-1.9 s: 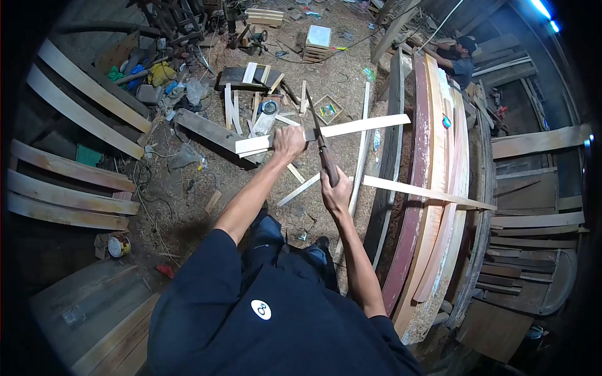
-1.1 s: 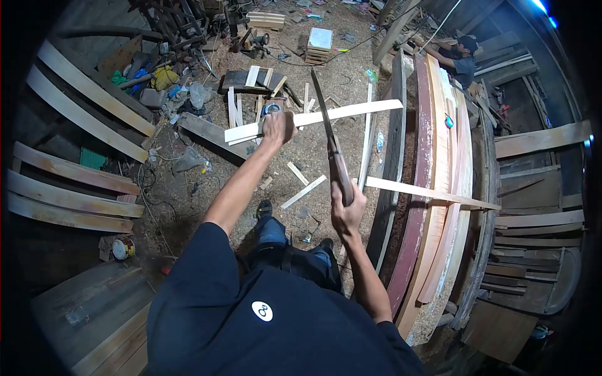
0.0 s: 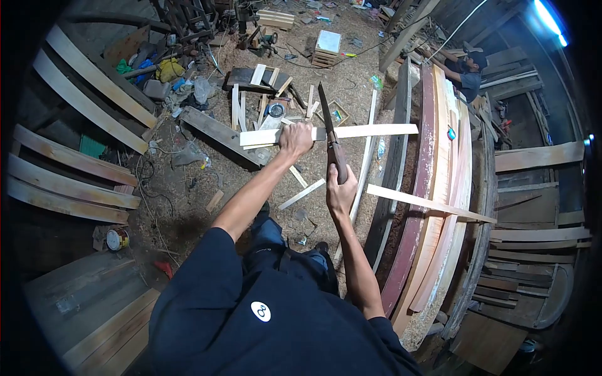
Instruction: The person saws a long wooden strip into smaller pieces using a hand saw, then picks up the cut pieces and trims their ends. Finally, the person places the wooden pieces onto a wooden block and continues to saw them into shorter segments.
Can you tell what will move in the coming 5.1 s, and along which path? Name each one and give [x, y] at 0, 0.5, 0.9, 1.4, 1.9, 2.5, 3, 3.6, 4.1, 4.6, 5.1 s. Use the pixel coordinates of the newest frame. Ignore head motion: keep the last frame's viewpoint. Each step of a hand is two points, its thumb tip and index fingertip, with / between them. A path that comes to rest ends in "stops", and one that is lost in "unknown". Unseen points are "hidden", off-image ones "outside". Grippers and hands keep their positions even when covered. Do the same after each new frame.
hand saw with brown handle: [332, 137] [325, 154] [319, 132] [324, 134] [320, 137] [317, 139] [319, 162] [316, 133] [314, 134] [311, 181] [316, 150]
pale wooden strips: [326, 133] [317, 122] [315, 131] [320, 131] [317, 133] [315, 132] [305, 116] [314, 125] [313, 129] [304, 137] [310, 132]
left hand: [306, 132]/[305, 133] [292, 132]/[290, 133] [295, 140]/[287, 137] [298, 129]/[296, 136] [295, 131]/[292, 139] [293, 132]/[291, 138] [283, 121]/[281, 124] [284, 128]/[282, 128] [291, 126]/[289, 134] [284, 142]/[283, 146] [285, 132]/[283, 136]
right hand: [333, 165]/[334, 168] [329, 185]/[331, 185] [322, 158]/[325, 162] [328, 160]/[330, 164] [326, 166]/[327, 168] [322, 167]/[324, 169] [327, 196]/[330, 198] [319, 164]/[322, 166] [318, 164]/[320, 166] [313, 212]/[317, 211] [320, 178]/[323, 180]

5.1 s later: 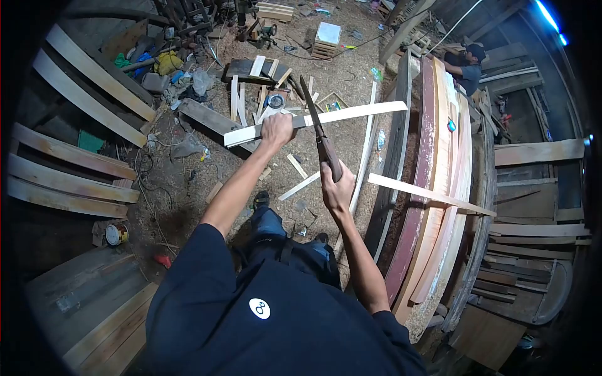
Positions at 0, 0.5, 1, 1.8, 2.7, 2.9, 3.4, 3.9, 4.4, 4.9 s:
hand saw with brown handle: [321, 134] [317, 125] [313, 128] [343, 135] [333, 138] [338, 135] [342, 139] [324, 157] [335, 134] [327, 137]
pale wooden strips: [313, 119] [312, 123] [310, 126] [299, 112] [317, 146] [320, 153] [326, 164] [320, 166] [328, 144] [323, 133]
left hand: [287, 119]/[285, 123] [290, 120]/[289, 125] [289, 123]/[288, 128] [283, 116]/[280, 117] [303, 131]/[301, 133] [299, 137]/[297, 138] [299, 151]/[298, 152] [297, 155]/[298, 151] [304, 151]/[298, 150] [306, 139]/[298, 139]
right hand: [325, 163]/[328, 165] [322, 152]/[323, 157] [318, 156]/[319, 159] [326, 177]/[334, 179] [320, 154]/[337, 148] [318, 156]/[333, 151] [320, 163]/[336, 160] [319, 172]/[335, 166] [337, 157]/[344, 161] [333, 166]/[337, 172]

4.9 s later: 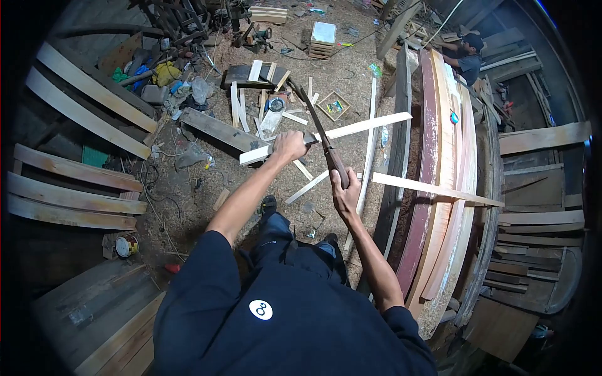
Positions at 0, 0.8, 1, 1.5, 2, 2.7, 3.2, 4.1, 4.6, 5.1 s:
hand saw with brown handle: [325, 141] [326, 131] [320, 136] [311, 162] [314, 136] [316, 120] [314, 123] [313, 156] [316, 121] [315, 120]
pale wooden strips: [323, 136] [322, 128] [317, 127] [291, 107] [304, 106] [312, 112] [313, 115] [302, 113] [311, 112] [315, 117]
left hand: [306, 144]/[298, 144] [301, 137]/[301, 136] [296, 133]/[296, 136] [271, 118]/[266, 120] [281, 120]/[277, 117] [288, 114]/[286, 119] [290, 118]/[289, 120] [279, 119]/[278, 120] [282, 114]/[282, 119] [291, 117]/[289, 122]
right hand: [334, 171]/[339, 176] [341, 162]/[339, 171] [328, 158]/[331, 163] [322, 193]/[325, 199] [323, 166]/[327, 173] [327, 146]/[327, 156] [324, 147]/[323, 158] [320, 182]/[321, 192] [327, 145]/[326, 157] [326, 143]/[324, 157]

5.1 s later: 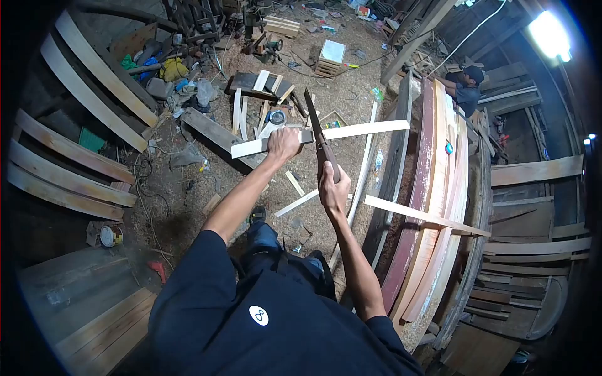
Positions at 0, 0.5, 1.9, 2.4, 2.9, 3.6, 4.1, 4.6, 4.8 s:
hand saw with brown handle: [320, 139] [317, 155] [320, 149] [328, 148] [344, 124] [328, 156] [336, 172] [348, 166] [360, 167]
pale wooden strips: [318, 135] [315, 132] [317, 131] [318, 134] [321, 157] [323, 177] [325, 180] [330, 182] [314, 168]
left hand: [295, 133]/[292, 138] [292, 130]/[288, 136] [292, 127]/[290, 129] [293, 131]/[292, 130] [295, 145]/[295, 148] [302, 164]/[299, 164] [306, 161]/[304, 161] stops
right hand: [328, 162]/[324, 175] [319, 175]/[317, 186] [325, 177]/[321, 186] [325, 175]/[326, 181] [334, 164]/[342, 159] [334, 174]/[340, 171] [320, 184]/[339, 181] [326, 184]/[342, 183] [331, 182]/[346, 182]

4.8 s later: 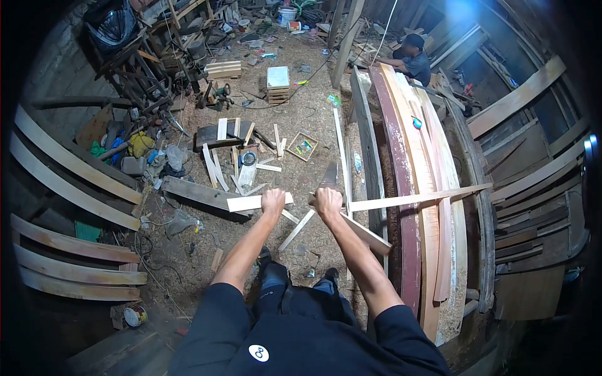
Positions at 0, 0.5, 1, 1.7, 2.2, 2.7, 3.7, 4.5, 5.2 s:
hand saw with brown handle: [328, 180] [322, 187] [312, 179] [320, 185] [315, 179] [300, 188] [302, 193] [297, 196] [300, 189]
pale wooden strips: [287, 198] [294, 188] [302, 192] [294, 199] [293, 198] [283, 190] [285, 188] [280, 182] [274, 173]
left hand: [279, 197]/[278, 199] [294, 192]/[290, 187] [300, 196]/[290, 187] [305, 183]/[298, 187] [298, 173]/[285, 180] [277, 160]/[281, 171] [274, 149]/[285, 168] [279, 153]/[283, 165] [269, 148]/[278, 160]
right hand: [307, 205]/[320, 199] [313, 197]/[324, 190] [303, 189]/[312, 187] [306, 185]/[311, 189] [299, 187]/[308, 184] [287, 200]/[297, 199] [284, 198]/[296, 203] [288, 224]/[293, 200] [284, 219]/[297, 207]

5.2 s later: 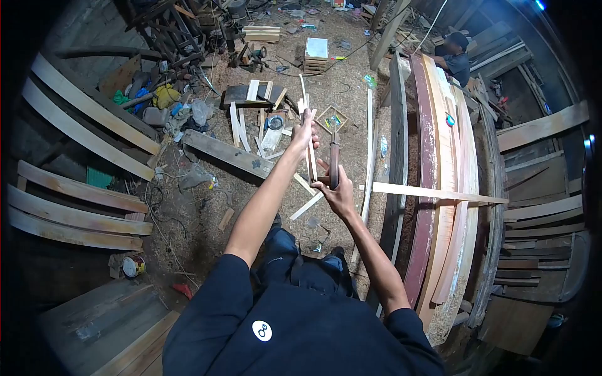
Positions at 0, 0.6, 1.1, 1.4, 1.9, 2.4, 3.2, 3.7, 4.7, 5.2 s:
hand saw with brown handle: [334, 155] [335, 152] [374, 123] [368, 115] [354, 137] [348, 146] [370, 137] [338, 166] [327, 180] [305, 165]
pale wooden strips: [309, 134] [317, 128] [348, 131] [344, 135] [312, 141] [315, 142] [321, 136] [299, 147] [308, 145] [321, 139]
left hand: [308, 108]/[314, 123] [318, 111]/[322, 129] [347, 140]/[339, 145] [349, 150]/[327, 147] [320, 151]/[306, 140] [324, 150]/[311, 137] [327, 146]/[313, 138] [299, 126]/[303, 148] [321, 159]/[321, 166] [333, 150]/[317, 153]
right hand: [312, 183]/[327, 173] [325, 178]/[332, 165] [359, 122]/[354, 118] [360, 132]/[359, 129] [362, 177]/[362, 180] [352, 183]/[354, 188] [357, 179]/[365, 184] [312, 192]/[327, 177] [317, 189]/[320, 188] [318, 184]/[318, 187]

